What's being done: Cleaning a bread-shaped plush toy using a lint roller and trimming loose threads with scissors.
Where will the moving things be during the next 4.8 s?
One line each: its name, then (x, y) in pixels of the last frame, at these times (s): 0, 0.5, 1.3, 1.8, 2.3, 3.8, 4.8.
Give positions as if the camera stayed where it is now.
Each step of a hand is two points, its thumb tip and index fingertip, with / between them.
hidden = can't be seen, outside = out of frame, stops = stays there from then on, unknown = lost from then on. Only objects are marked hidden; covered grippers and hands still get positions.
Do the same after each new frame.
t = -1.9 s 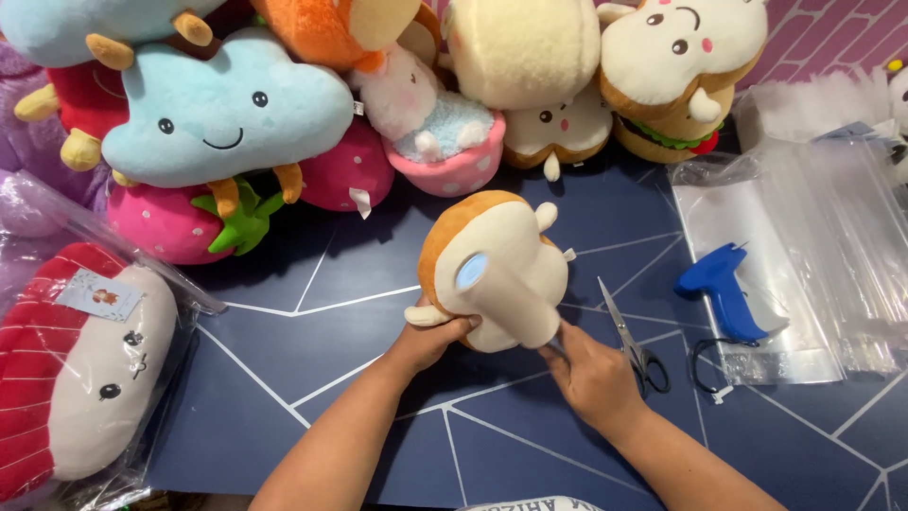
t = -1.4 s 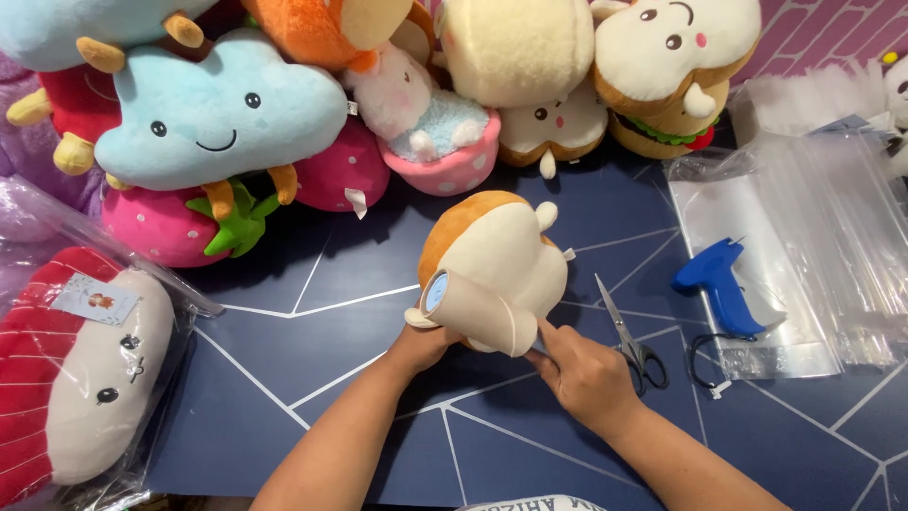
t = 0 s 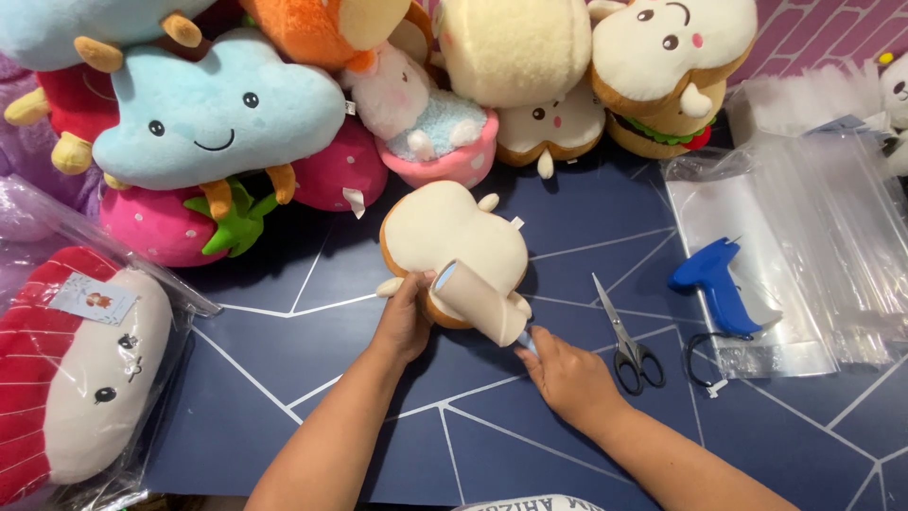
bread slice plush toy: (454, 253) (452, 255) (449, 254) (451, 251) (471, 262) (482, 258) (459, 252)
lint roller with blue handle: (480, 302) (485, 304) (515, 275) (527, 265) (543, 248) (475, 298) (474, 308)
left hand: (432, 276)/(435, 277) (426, 263)/(432, 253) (421, 276)/(431, 252) (431, 277)/(435, 254) (459, 297)/(442, 256) (409, 260)/(455, 245) (389, 259)/(421, 247)
right hand: (522, 355)/(536, 340) (523, 358)/(536, 343) (543, 338)/(563, 335) (548, 328)/(568, 328) (558, 315)/(575, 316) (517, 347)/(528, 322) (523, 354)/(531, 330)

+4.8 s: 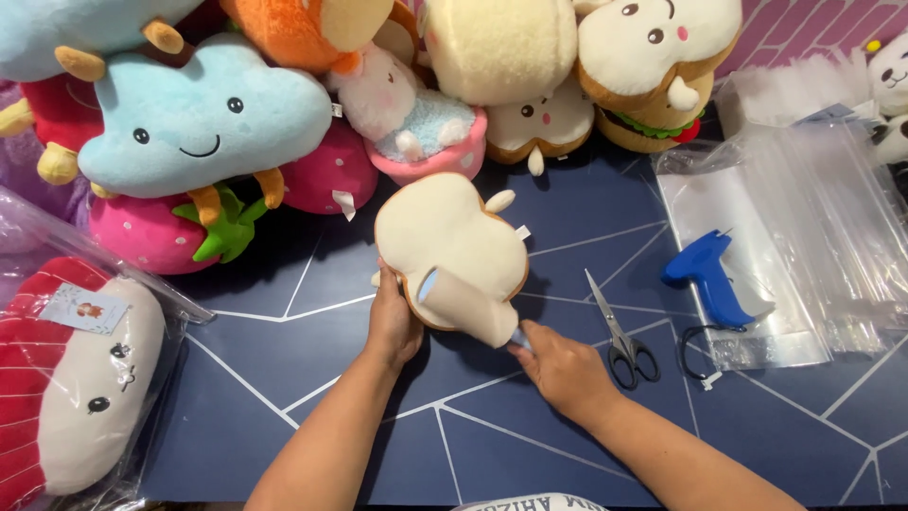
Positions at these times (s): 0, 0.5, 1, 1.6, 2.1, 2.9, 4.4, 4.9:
bread slice plush toy: (451, 251) (444, 249) (446, 248) (462, 252) (476, 256) (466, 253) (448, 246) (467, 250)
lint roller with blue handle: (468, 307) (475, 302) (497, 281) (534, 244) (526, 251) (510, 262) (506, 269) (505, 275)
left hand: (381, 260)/(414, 248) (376, 261)/(409, 245) (373, 259)/(404, 243) (394, 264)/(405, 239) (409, 269)/(425, 236) (400, 269)/(408, 236) (380, 260)/(392, 244) (392, 265)/(401, 240)
right hand: (518, 352)/(525, 328) (521, 348)/(527, 324) (527, 336)/(547, 327) (539, 309)/(552, 298) (542, 314)/(551, 302) (536, 318)/(550, 298) (532, 329)/(551, 320) (527, 330)/(542, 323)

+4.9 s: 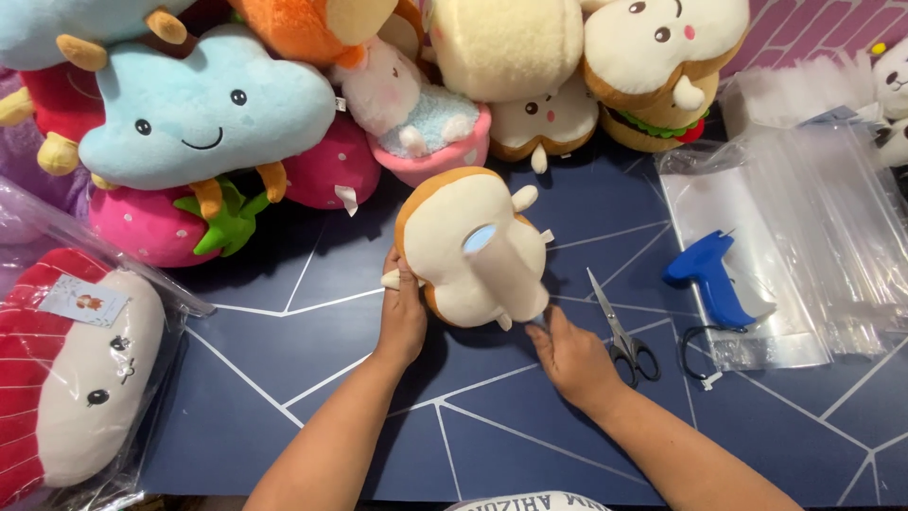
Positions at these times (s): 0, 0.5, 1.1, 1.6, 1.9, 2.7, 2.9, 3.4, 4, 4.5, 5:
bread slice plush toy: (468, 247) (480, 253) (482, 253) (469, 249) (465, 247) (452, 246) (450, 242) (459, 242) (475, 250) stops
lint roller with blue handle: (505, 273) (500, 276) (472, 292) (489, 279) (464, 314) (535, 247) (470, 307) (475, 298) (512, 260) (532, 238) (519, 247)
left hand: (392, 261)/(401, 236) (410, 272)/(417, 240) (422, 273)/(422, 241) (400, 262)/(406, 240) (396, 259)/(403, 239) (387, 256)/(399, 241) (386, 252)/(397, 238) (391, 256)/(405, 239) (402, 263)/(414, 241) (415, 272)/(420, 239) (412, 269)/(417, 238)
right hand: (527, 328)/(542, 321) (529, 325)/(543, 301) (520, 339)/(528, 307) (531, 329)/(544, 307) (510, 354)/(521, 330) (553, 313)/(571, 320) (514, 350)/(526, 335) (517, 343)/(529, 331) (538, 319)/(551, 309) (557, 306)/(565, 287) (546, 313)/(560, 289)

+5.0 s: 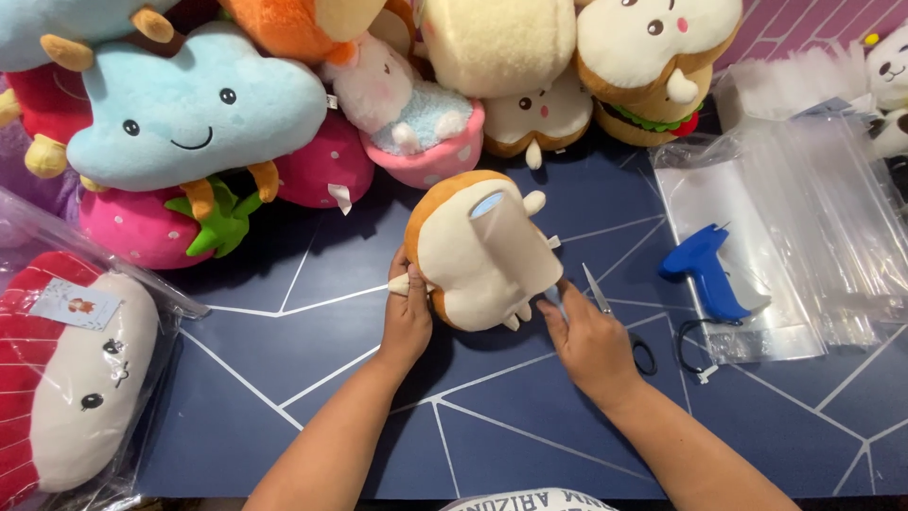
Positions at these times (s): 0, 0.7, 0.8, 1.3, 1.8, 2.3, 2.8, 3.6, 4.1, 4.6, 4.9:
bread slice plush toy: (474, 251) (466, 245) (466, 245) (453, 241) (448, 239) (454, 239) (470, 246) (479, 251) (478, 249) (469, 246) (467, 244)
lint roller with blue handle: (515, 243) (468, 300) (462, 310) (480, 290) (492, 279) (516, 253) (548, 228) (523, 237) (506, 249) (496, 266) (487, 285)
left hand: (408, 266)/(413, 235) (396, 260)/(404, 239) (397, 260)/(405, 240) (385, 256)/(399, 241) (386, 253)/(400, 238) (384, 253)/(399, 235) (401, 263)/(415, 241) (410, 272)/(427, 256) (410, 268)/(423, 253) (397, 263)/(414, 253) (397, 262)/(415, 252)
right hand: (543, 309)/(557, 285) (516, 345)/(527, 320) (511, 349)/(522, 325) (523, 332)/(536, 313) (531, 331)/(544, 310) (544, 313)/(558, 316) (559, 294)/(562, 288) (546, 304)/(559, 283) (536, 311)/(548, 284) (533, 325)/(545, 299) (531, 332)/(541, 314)

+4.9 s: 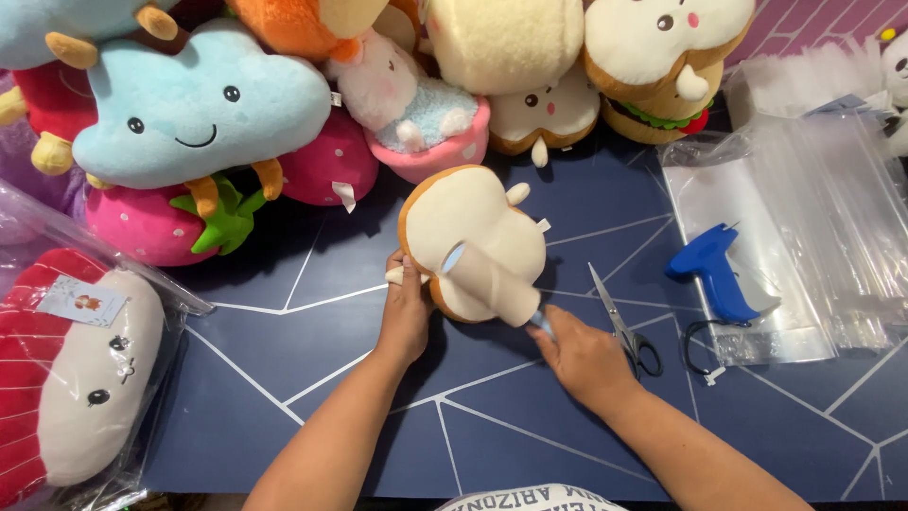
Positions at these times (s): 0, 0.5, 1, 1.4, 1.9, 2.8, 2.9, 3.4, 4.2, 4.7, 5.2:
bread slice plush toy: (471, 243) (459, 242) (453, 240) (454, 236) (475, 247) (483, 253) (484, 253) (475, 244) (467, 241) stops
lint roller with blue handle: (491, 284) (514, 264) (529, 251) (504, 266) (547, 234) (547, 229) (521, 253) (496, 277) (531, 248) stops
right hand: (535, 332)/(545, 314) (549, 321)/(563, 312) (551, 314)/(569, 315) (538, 321)/(557, 317) (557, 296)/(565, 293) (555, 295)/(571, 284) (543, 316)/(558, 303) (533, 333)/(545, 314) (553, 312)/(570, 315) (558, 306)/(577, 317) (555, 310)/(577, 321)

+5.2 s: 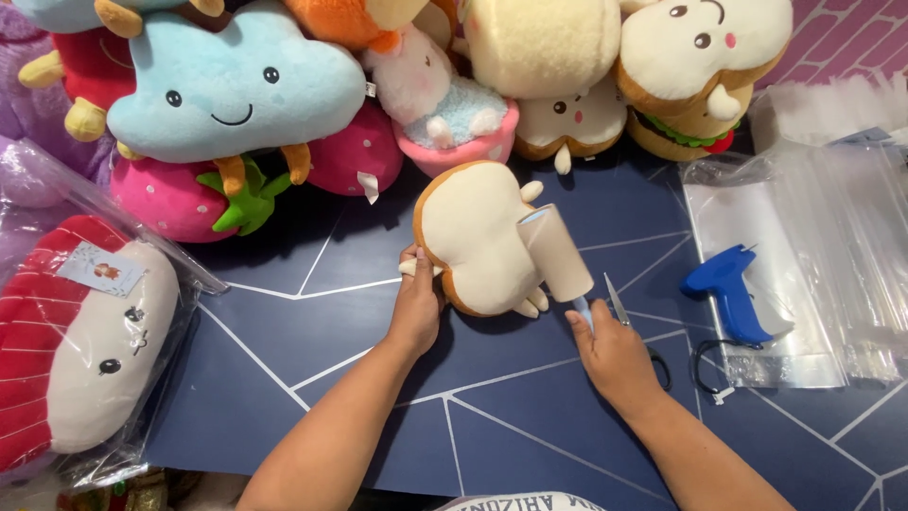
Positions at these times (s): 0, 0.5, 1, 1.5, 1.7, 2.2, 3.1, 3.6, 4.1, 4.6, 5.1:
bread slice plush toy: (482, 238) (481, 238) (484, 237) (503, 249) (508, 253) (503, 279) (509, 274) (509, 274) (509, 275) (502, 256) (499, 252)
lint roller with blue handle: (555, 253) (548, 258) (549, 258) (552, 261) (540, 269) (562, 251) (573, 239) (571, 242) (545, 273) (530, 277) (539, 264)
left hand: (413, 249)/(434, 244) (412, 249)/(433, 243) (413, 249)/(436, 242) (443, 262)/(453, 256) (462, 277)/(444, 253) (442, 264)/(437, 260) (445, 252)/(436, 240) (412, 247)/(397, 233) (472, 293)/(440, 225) (487, 294)/(437, 242) (369, 245)/(359, 232)
right hand: (569, 317)/(589, 331) (565, 319)/(583, 334) (564, 323)/(584, 331) (572, 322)/(586, 329) (567, 326)/(584, 318) (585, 309)/(590, 297) (595, 298)/(597, 286) (590, 303)/(596, 291) (586, 329)/(591, 315) (570, 328)/(578, 331) (574, 319)/(585, 324)

